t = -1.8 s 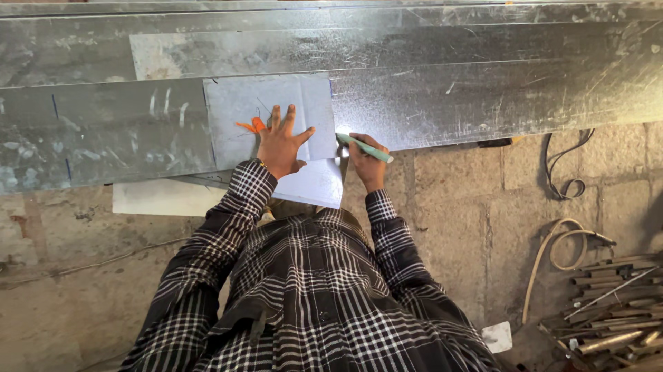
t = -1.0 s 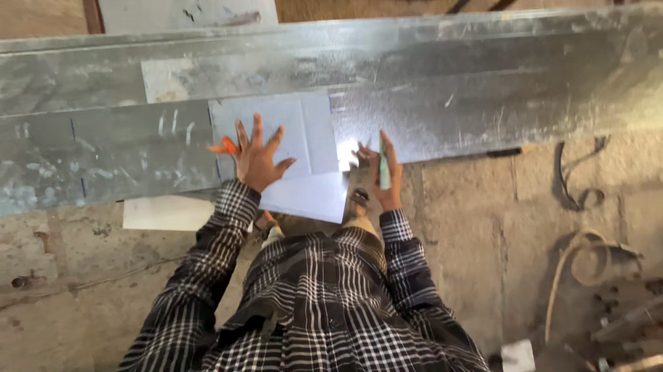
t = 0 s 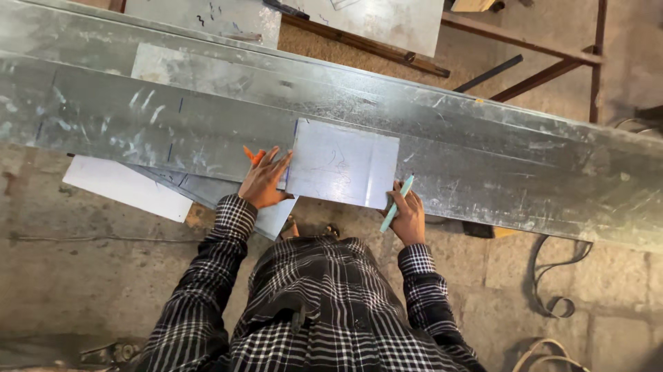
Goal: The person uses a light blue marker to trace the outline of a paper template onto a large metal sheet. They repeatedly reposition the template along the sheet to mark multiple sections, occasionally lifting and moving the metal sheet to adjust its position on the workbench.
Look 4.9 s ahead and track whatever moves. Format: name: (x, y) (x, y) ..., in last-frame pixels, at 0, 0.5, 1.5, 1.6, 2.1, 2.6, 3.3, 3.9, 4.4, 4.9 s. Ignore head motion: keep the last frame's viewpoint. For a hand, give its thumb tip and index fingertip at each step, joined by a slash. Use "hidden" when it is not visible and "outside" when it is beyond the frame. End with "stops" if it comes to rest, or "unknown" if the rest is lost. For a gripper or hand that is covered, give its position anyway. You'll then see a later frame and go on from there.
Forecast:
light blue marker: (398, 203) (398, 210) (416, 204) (403, 211) (401, 218) (405, 215) (401, 216) (402, 218) (440, 187) (419, 171)
orange pen: (254, 156) (255, 157) (273, 165) (265, 169) (252, 170) (257, 167) (252, 166) (253, 168) (276, 159) (305, 170)
left hand: (292, 198)/(291, 153) (292, 201)/(290, 158) (318, 204)/(320, 159) (311, 207)/(309, 157) (293, 208)/(291, 168) (297, 205)/(293, 166) (293, 207)/(289, 167) (293, 207)/(290, 169) (325, 191)/(319, 151) (348, 201)/(356, 169)
right hand: (381, 210)/(392, 193) (384, 215)/(392, 198) (396, 202)/(407, 190) (386, 216)/(398, 199) (389, 220)/(396, 211) (391, 217)/(399, 208) (388, 216)/(396, 206) (389, 219)/(397, 213) (440, 177)/(431, 171) (405, 158)/(410, 156)

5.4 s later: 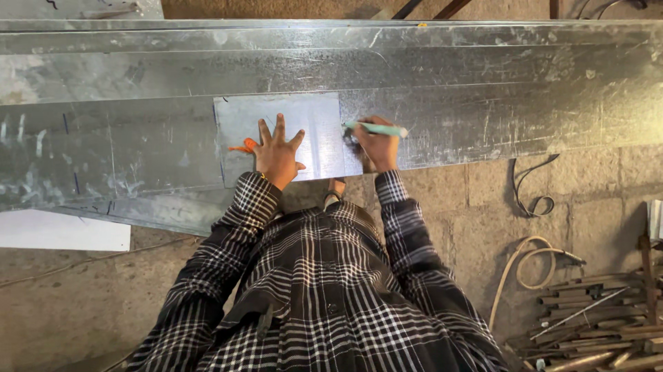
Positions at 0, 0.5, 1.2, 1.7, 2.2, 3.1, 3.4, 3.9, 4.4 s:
light blue marker: (376, 128) (376, 165) (391, 173) (428, 165) (452, 159) (454, 152) (451, 153) stops
pale rectangular template: (280, 138) (280, 135) (280, 134) (371, 139) (407, 136) (394, 122) stops
orange pen: (245, 147) (245, 145) (228, 142) (317, 147) (299, 157) (303, 136) (303, 138) (300, 138) (296, 141)
left hand: (302, 169)/(302, 133) (303, 168)/(303, 131) (297, 168)/(291, 126) (377, 169)/(372, 133) (349, 186)/(342, 137) (347, 170)/(339, 123) (347, 171)/(337, 126) (345, 173)/(336, 129) (336, 172)/(330, 130)
right hand: (355, 126)/(360, 122) (358, 158)/(362, 155) (378, 163)/(381, 152) (411, 181)/(417, 152) (442, 166)/(445, 147) (442, 159)/(444, 140) (440, 160)/(441, 142) (438, 160)/(441, 146) (437, 163)/(441, 147)

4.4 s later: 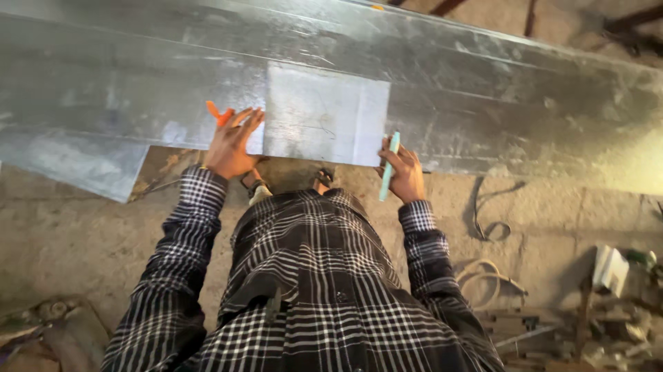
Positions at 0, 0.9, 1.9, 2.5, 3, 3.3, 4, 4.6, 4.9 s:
light blue marker: (390, 166) (394, 161) (410, 112) (405, 158) (418, 162) (403, 159) (344, 162) (397, 155) (393, 148)
pale rectangular template: (325, 114) (322, 112) (327, 114) (330, 114) (336, 112) (336, 112) (336, 112) (180, 98) (182, 92)
orange pen: (220, 115) (226, 112) (279, 113) (279, 113) (230, 148) (251, 162) (148, 163) (94, 82) (107, 87)
long galvanized metal sheet: (197, 101) (197, 101) (197, 101) (197, 101) (197, 101) (222, 97) (126, 86) (274, 115) (267, 110)
left hand: (265, 158)/(261, 110) (271, 157)/(266, 105) (330, 153)/(338, 116) (328, 155)/(340, 118) (278, 121)/(252, 108) (230, 123)/(215, 118) (117, 137)/(117, 141) (182, 98)/(167, 65) (187, 93)/(170, 61)
right hand: (376, 168)/(381, 153) (381, 164)/(385, 146) (398, 105)/(402, 103) (392, 150)/(396, 148) (407, 152)/(416, 139) (388, 161)/(399, 144) (336, 154)/(332, 145) (384, 144)/(406, 133) (381, 137)/(405, 122)

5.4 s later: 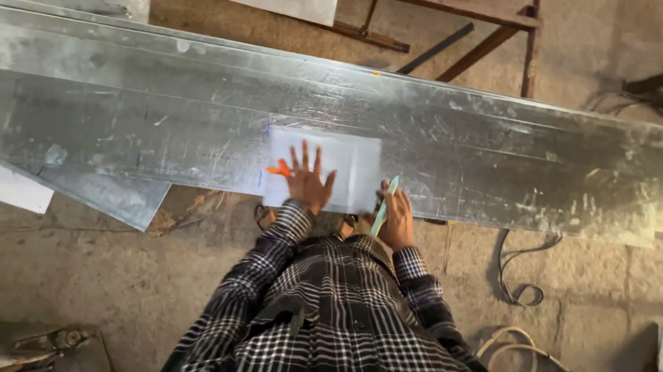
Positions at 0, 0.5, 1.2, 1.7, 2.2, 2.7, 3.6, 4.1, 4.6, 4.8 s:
light blue marker: (384, 207) (373, 206) (380, 208) (376, 208) (417, 170) (400, 161) (391, 213) (421, 221) (435, 223) (431, 222)
pale rectangular template: (323, 169) (322, 168) (332, 163) (327, 166) (318, 164) (316, 164) (312, 165) (310, 165) (312, 165) (304, 163)
orange pen: (280, 169) (226, 167) (233, 161) (230, 162) (276, 158) (281, 162) (278, 162) (265, 164) (248, 170) (237, 165)
long galvanized metal sheet: (249, 153) (249, 153) (249, 153) (249, 153) (249, 153) (249, 153) (249, 153) (240, 154) (369, 177) (361, 172)
left hand: (335, 172)/(318, 145) (263, 205)/(262, 161) (272, 202)/(266, 158) (268, 200)/(266, 159) (320, 204)/(327, 163) (324, 202)/(335, 166) (324, 206)/(333, 169) (318, 201)/(318, 160) (309, 187)/(291, 147) (298, 184)/(281, 144)
right hand: (366, 214)/(381, 192) (358, 212)/(370, 196) (370, 213)/(373, 198) (366, 211)/(370, 198) (407, 159)/(404, 157) (386, 151)/(389, 148) (377, 203)/(380, 200) (411, 211)/(417, 199) (435, 219)/(429, 215) (429, 217)/(426, 217)

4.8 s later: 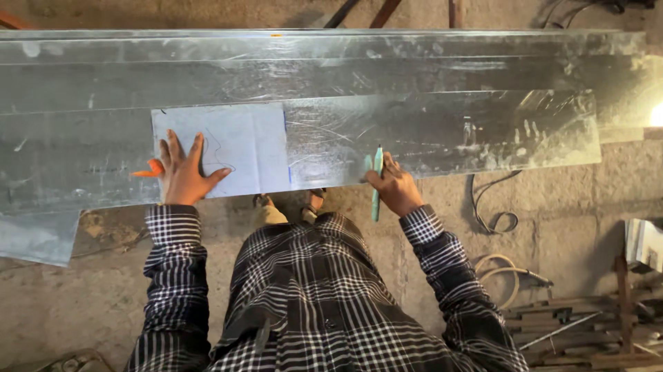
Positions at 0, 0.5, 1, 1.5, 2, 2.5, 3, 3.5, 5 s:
light blue marker: (377, 183) (305, 181) (343, 185) (350, 177) (350, 167) (348, 168) (351, 166) (350, 166) (362, 169)
pale rectangular template: (221, 152) (137, 152) (278, 150) (278, 148) (274, 137) (273, 138) (274, 136) (273, 137) (266, 144)
orange pen: (150, 169) (60, 174) (222, 165) (161, 171) (166, 161) (168, 161) (168, 161) (165, 163) (234, 150)
long galvanized metal sheet: (298, 145) (246, 144) (192, 141) stops
left hand: (229, 173)/(198, 134) (154, 168)/(116, 128) (296, 168)/(263, 132) (219, 195)/(205, 149) (220, 188)/(207, 146) (223, 189)/(209, 148) (225, 187)/(207, 146) (220, 192)/(209, 152) (297, 180)/(294, 137)
right hand: (375, 178)/(371, 178) (294, 184)/(296, 157) (333, 200)/(335, 176) (336, 191)/(343, 148) (338, 177)/(337, 140) (336, 180)/(334, 143) (341, 181)/(336, 140) (338, 181)/(338, 142) (352, 165)/(353, 159)

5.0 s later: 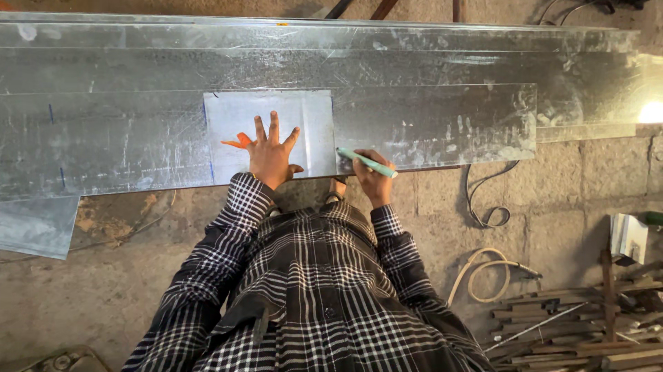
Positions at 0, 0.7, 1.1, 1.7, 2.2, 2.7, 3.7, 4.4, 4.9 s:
light blue marker: (367, 162) (380, 181) (394, 168) (442, 159) (444, 154) (446, 153) (459, 102) (457, 145) (454, 150)
pale rectangular template: (270, 136) (271, 137) (304, 134) (381, 136) (382, 125) (381, 125) (372, 127) (368, 128) (367, 128)
orange pen: (238, 142) (236, 143) (250, 147) (290, 154) (291, 145) (291, 142) (337, 130) stops
left hand: (301, 173)/(298, 130) (299, 172)/(293, 128) (317, 163)/(307, 125) (335, 183)/(334, 139) (333, 174)/(328, 133) (332, 173)/(327, 131) (386, 159)/(391, 123) stops
right hand: (357, 159)/(357, 153) (366, 175)/(366, 168) (376, 171)/(382, 150) (430, 170)/(433, 154) (432, 164)/(433, 149) (431, 162)/(435, 148) (451, 94)/(452, 93) (448, 141)/(449, 139) (444, 146)/(447, 144)

